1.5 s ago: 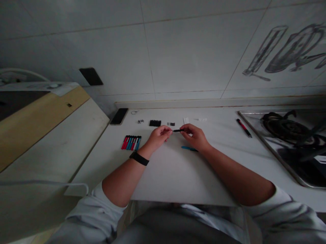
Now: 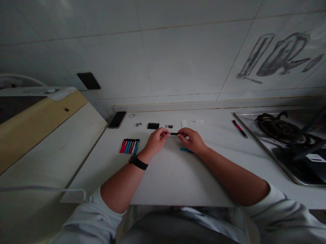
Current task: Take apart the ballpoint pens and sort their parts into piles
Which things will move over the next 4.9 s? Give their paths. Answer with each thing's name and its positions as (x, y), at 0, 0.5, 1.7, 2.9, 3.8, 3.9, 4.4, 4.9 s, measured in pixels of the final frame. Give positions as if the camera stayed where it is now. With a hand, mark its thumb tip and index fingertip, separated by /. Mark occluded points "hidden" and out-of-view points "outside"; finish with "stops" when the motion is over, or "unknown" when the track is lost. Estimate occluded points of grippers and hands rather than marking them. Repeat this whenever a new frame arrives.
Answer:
right hand: (178, 136)/(178, 135) (178, 137)/(177, 134) (178, 137)/(177, 137) (177, 128)/(174, 126) (180, 127)/(178, 127) (180, 126)/(178, 127) (180, 132)/(178, 130) (178, 133)/(177, 133)

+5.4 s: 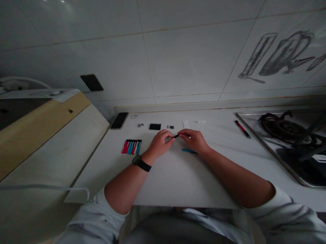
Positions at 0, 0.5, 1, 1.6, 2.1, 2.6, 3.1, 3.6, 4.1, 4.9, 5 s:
black pen grip section: (175, 137) (175, 137) (174, 136) (174, 136) (174, 137) (174, 136) (173, 136) (175, 138) (176, 139) (170, 132) (170, 132)
blue pen barrel: (190, 150) (190, 150) (190, 150) (190, 150) (190, 150) (190, 150) (190, 150) (190, 150) (190, 150) (186, 149) (187, 141)
thin white ink refill: hidden hidden (188, 126) (188, 127) (187, 135) (186, 135) (180, 135) (181, 137) (182, 139) hidden hidden
left hand: (174, 139)/(173, 140) (174, 139)/(174, 138) (173, 139)/(174, 137) (173, 139)/(174, 137) (173, 139)/(174, 138) (172, 139)/(174, 137) (171, 138)/(171, 137) (174, 140)/(174, 138) (175, 141)/(175, 140) (168, 134)/(169, 133) (168, 134)/(169, 133)
right hand: (180, 135)/(177, 134) (180, 136)/(176, 134) (194, 132)/(189, 131) (194, 133)/(190, 133) (188, 139)/(187, 139) (188, 138)/(187, 139) (185, 134)/(182, 136) (183, 136)/(179, 136) (184, 141)/(175, 133) (187, 150)/(185, 149) (185, 144)/(184, 144)

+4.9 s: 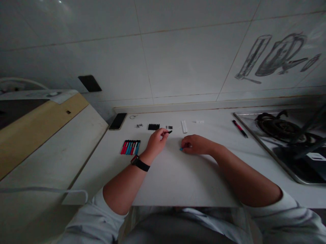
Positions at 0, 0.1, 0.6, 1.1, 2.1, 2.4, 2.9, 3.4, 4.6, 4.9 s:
blue pen barrel: (184, 148) (186, 141) (189, 129) (187, 133) (182, 137) (182, 137) (183, 136) (182, 136) (181, 132) (181, 132)
left hand: (167, 134)/(168, 133) (167, 134)/(168, 133) (167, 135)/(168, 133) (169, 137)/(170, 135) (172, 138)/(173, 140) (172, 139)/(173, 138) (171, 136)/(170, 140) (172, 138)/(172, 137) (168, 135)/(169, 134) (168, 135)/(169, 134)
right hand: (185, 150)/(183, 149) (184, 144)/(182, 144) (186, 131)/(185, 130) (184, 133)/(182, 134) (180, 138)/(178, 138) (180, 138)/(178, 137) (180, 137)/(178, 137) (180, 137)/(178, 137) (183, 133)/(182, 131) (183, 131)/(182, 132)

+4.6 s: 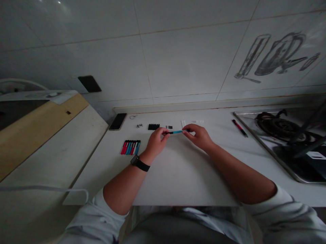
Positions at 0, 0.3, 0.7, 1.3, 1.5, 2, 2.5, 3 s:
black pen grip section: (169, 133) (169, 133) (170, 134) (171, 135) (170, 133) (171, 135) (170, 136) (177, 137)
left hand: (168, 135)/(169, 134) (168, 135)/(169, 134) (170, 135)/(169, 133) (170, 135)/(169, 138) (171, 136)/(170, 134) (170, 135)/(171, 139) (170, 138)/(170, 138) (176, 141)/(177, 140)
right hand: (183, 132)/(182, 131) (183, 131)/(182, 132) (183, 131)/(183, 132) (183, 131)/(183, 132) (183, 131)/(183, 131) (183, 131)/(182, 131) (183, 132)/(183, 132) (188, 126)/(187, 124)

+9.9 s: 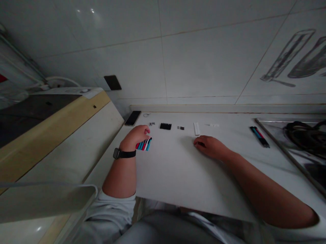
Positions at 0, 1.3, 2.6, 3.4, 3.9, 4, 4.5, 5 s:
blue pen barrel: (149, 144) (183, 143) (188, 139) (185, 141) stops
left hand: (148, 137)/(149, 134) (180, 145)/(180, 143) (184, 139)/(183, 136) (183, 138)/(180, 137) (182, 135)/(179, 136) (182, 135)/(179, 136) (182, 137)/(180, 136) (184, 139)/(182, 137)
right hand: (198, 145)/(195, 146) (193, 147)/(190, 142) (192, 145)/(190, 144) (221, 128)/(220, 121) (221, 129)/(220, 123) (221, 129)/(220, 124) (223, 130)/(221, 129) (226, 133)/(223, 133)

